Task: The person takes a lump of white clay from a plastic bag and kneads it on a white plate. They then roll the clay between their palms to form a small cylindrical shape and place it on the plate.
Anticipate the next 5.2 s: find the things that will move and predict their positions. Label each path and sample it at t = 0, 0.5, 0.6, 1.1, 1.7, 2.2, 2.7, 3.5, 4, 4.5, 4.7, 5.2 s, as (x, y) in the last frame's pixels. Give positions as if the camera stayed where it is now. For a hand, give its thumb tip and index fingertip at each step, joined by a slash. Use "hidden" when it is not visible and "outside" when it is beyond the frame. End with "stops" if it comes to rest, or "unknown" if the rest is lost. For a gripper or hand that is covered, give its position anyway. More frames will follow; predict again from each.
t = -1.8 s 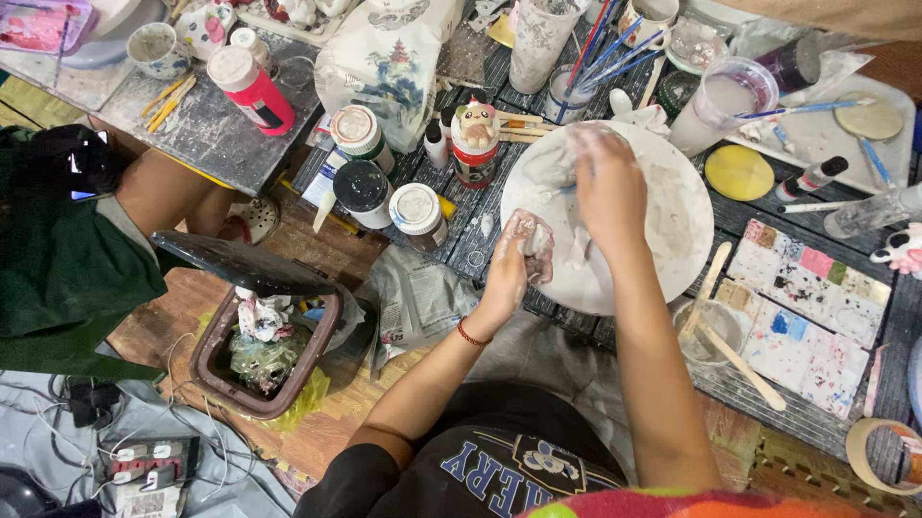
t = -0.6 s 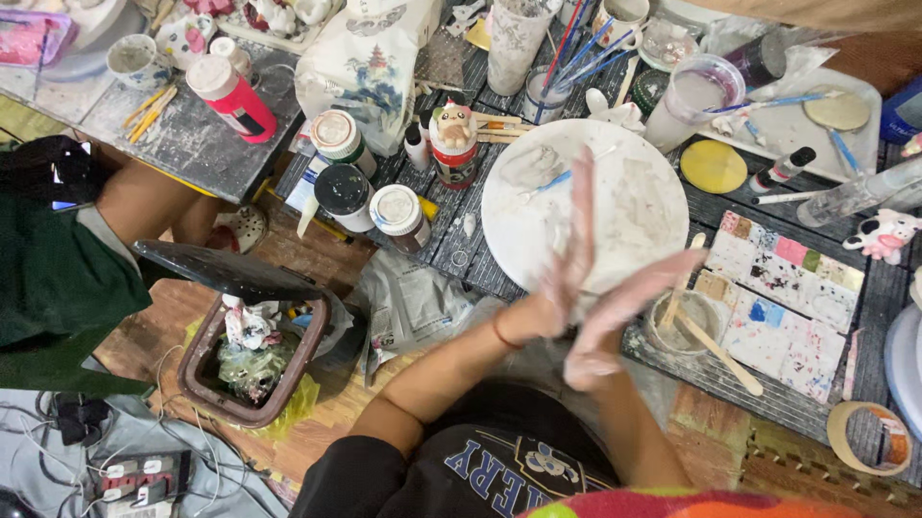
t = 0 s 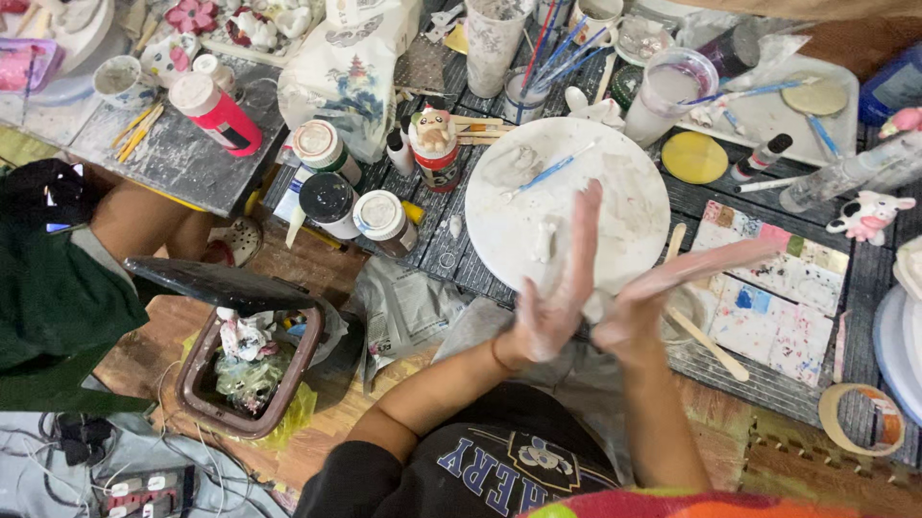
small ball of white clay: (595, 307) (576, 324) (586, 322) (557, 305) (527, 322) (537, 315) (558, 319) (550, 321) (551, 310) (554, 323) (555, 328) (547, 329)
left hand: (524, 276)/(581, 187) (534, 274)/(586, 178) (559, 280)/(610, 185) (506, 273)/(559, 196) (476, 288)/(520, 183) (489, 301)/(538, 181) (502, 307)/(552, 199) (511, 284)/(565, 221) (484, 293)/(549, 231) (493, 336)/(546, 241) (513, 327)/(547, 237) (537, 359)/(572, 264)
right hand: (648, 326)/(697, 236) (599, 384)/(665, 292) (611, 415)/(676, 318) (593, 336)/(662, 238) (528, 367)/(593, 265) (553, 384)/(617, 284) (606, 363)/(669, 262) (644, 323)/(607, 288) (630, 334)/(676, 238) (577, 406)/(611, 321) (633, 349)/(672, 259) (617, 317)/(650, 234)

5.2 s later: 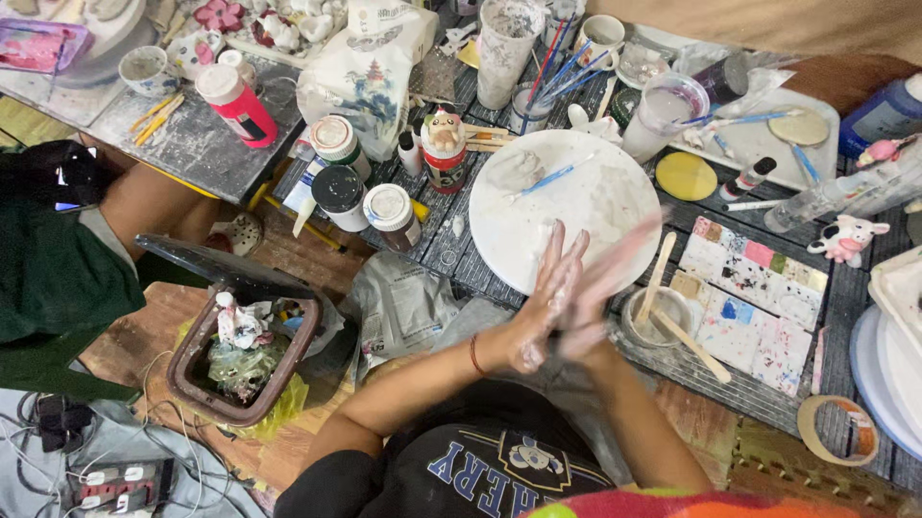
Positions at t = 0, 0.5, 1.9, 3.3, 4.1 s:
left hand: (537, 345)/(574, 256) (534, 300)/(565, 214) (571, 265)/(626, 264) (529, 269)/(560, 204) (508, 280)/(555, 217)
right hand: (615, 308)/(647, 231) (581, 337)/(612, 255) (554, 335)/(577, 305) (604, 393)/(636, 311) (599, 408)/(622, 326)

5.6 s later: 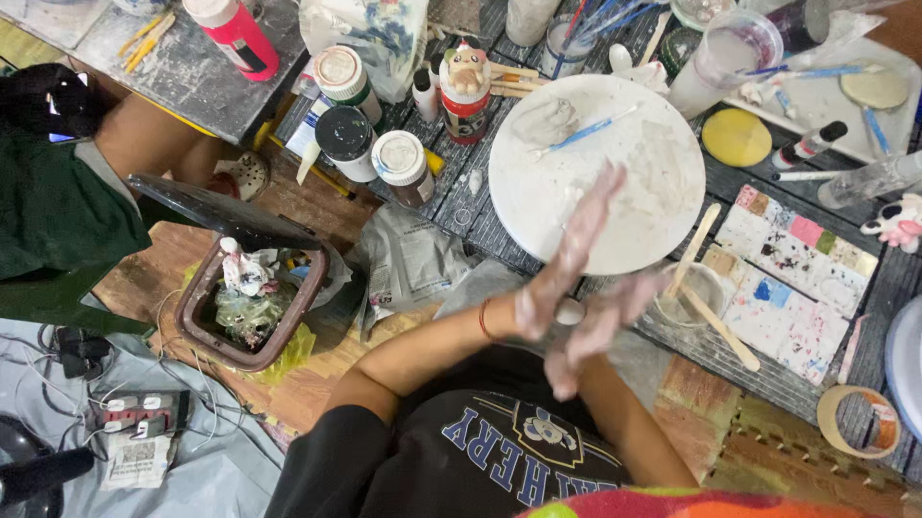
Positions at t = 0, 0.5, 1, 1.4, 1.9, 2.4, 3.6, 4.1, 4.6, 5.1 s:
small ball of white clay: (569, 311) (575, 318) (595, 315) (611, 313) (619, 303) (575, 300) hidden hidden hidden hidden
left hand: (538, 298)/(603, 197) (558, 304)/(616, 214) (578, 319)/(637, 230) (588, 301)/(649, 242) (618, 291)/(637, 218) (579, 259)/(601, 184) (578, 266)/(598, 251) (613, 359)/(647, 354) (654, 359)/(684, 353) (697, 336)/(732, 328)
right hand: (678, 342)/(645, 270) (655, 290)/(624, 249) (630, 328)/(690, 251) (654, 294)/(718, 227) (753, 303)/(710, 221) (601, 329)/(595, 262) (691, 385)/(734, 217) (596, 391)/(744, 244) (633, 364)/(748, 266) (679, 339)/(813, 210)

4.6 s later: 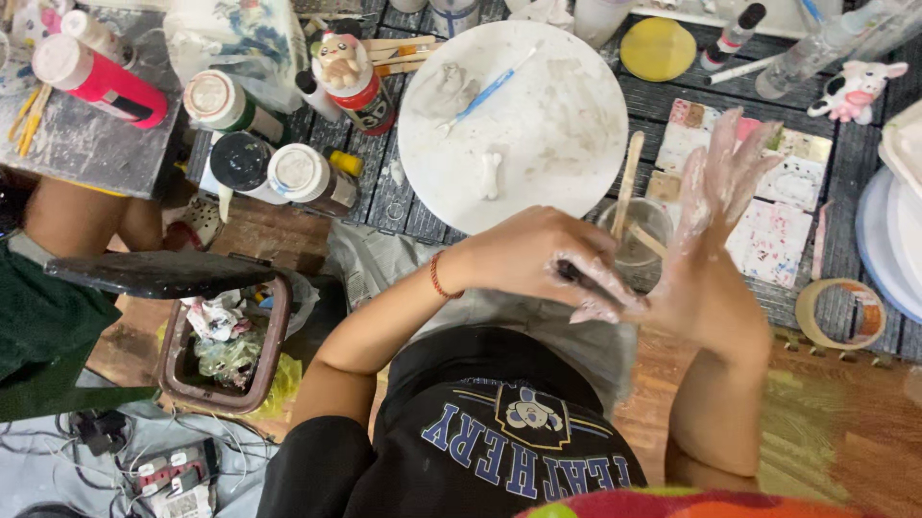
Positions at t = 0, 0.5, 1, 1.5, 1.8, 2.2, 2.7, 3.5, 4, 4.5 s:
left hand: (597, 314)/(626, 300) (644, 274)/(677, 257) (642, 263)/(676, 250) (640, 272)/(657, 262) (633, 240)/(642, 223) (624, 236)/(629, 231) (613, 229)/(624, 223) (645, 240)/(667, 194) (653, 253)/(671, 232) (641, 238)/(636, 212)
right hand: (594, 314)/(682, 183) (631, 279)/(733, 101) (624, 286)/(708, 103) (621, 290)/(711, 109) (630, 269)/(737, 108) (645, 270)/(733, 138) (640, 275)/(724, 151) (690, 259)/(674, 216) (666, 278)/(657, 235) (656, 264)/(650, 230)

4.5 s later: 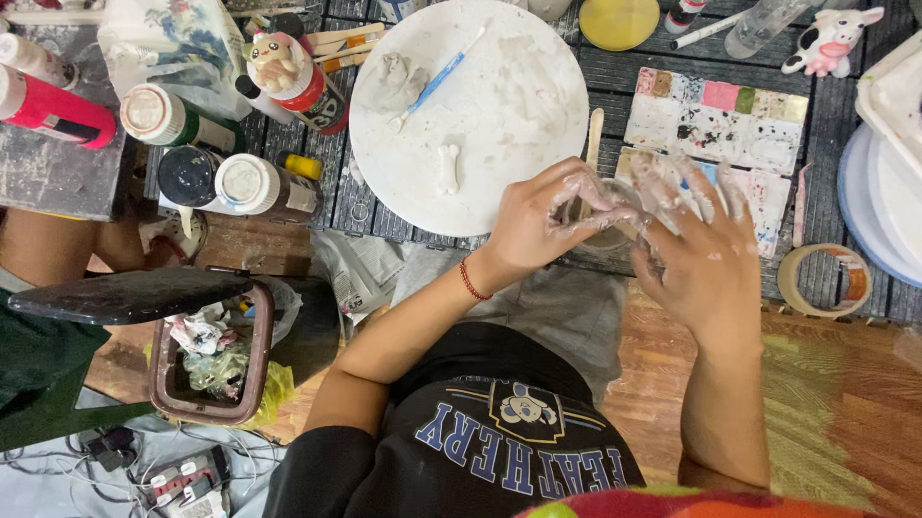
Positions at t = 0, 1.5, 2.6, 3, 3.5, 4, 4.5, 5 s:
left hand: (616, 222)/(608, 194) (650, 255)/(669, 218) (620, 258)/(650, 220) (614, 255)/(638, 213) (617, 244)/(627, 218) (589, 225)/(601, 200) (602, 235)/(621, 192) (608, 236)/(620, 218)
right hand: (637, 244)/(628, 210) (760, 283)/(760, 212) (743, 283)/(767, 154) (731, 263)/(755, 142) (683, 232)/(753, 143) (675, 217)/(785, 136) (660, 223)/(796, 151) (678, 238)/(809, 147)

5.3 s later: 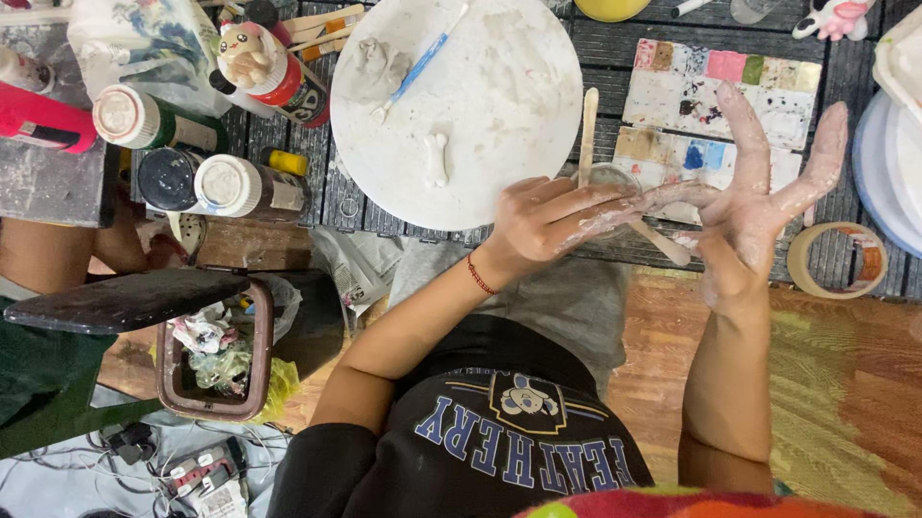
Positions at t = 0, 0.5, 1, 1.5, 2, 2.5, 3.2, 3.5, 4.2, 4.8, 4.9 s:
left hand: (608, 219)/(627, 202) (614, 223)/(621, 202) (617, 223)/(615, 203) (595, 209)/(618, 193) (625, 224)/(630, 186) (617, 224)/(628, 197) (620, 216)/(618, 175) (610, 212)/(620, 180) (603, 216)/(621, 182) (610, 220)/(620, 188) (609, 218)/(619, 190)
right hand: (693, 223)/(847, 133) (688, 225)/(834, 132) (686, 223)/(831, 130) (674, 208)/(816, 132) (685, 214)/(820, 136) (667, 206)/(810, 143) (640, 200)/(674, 128) (637, 198)/(673, 139) (636, 199)/(680, 143) (637, 200)/(681, 161) (639, 201)/(685, 166)

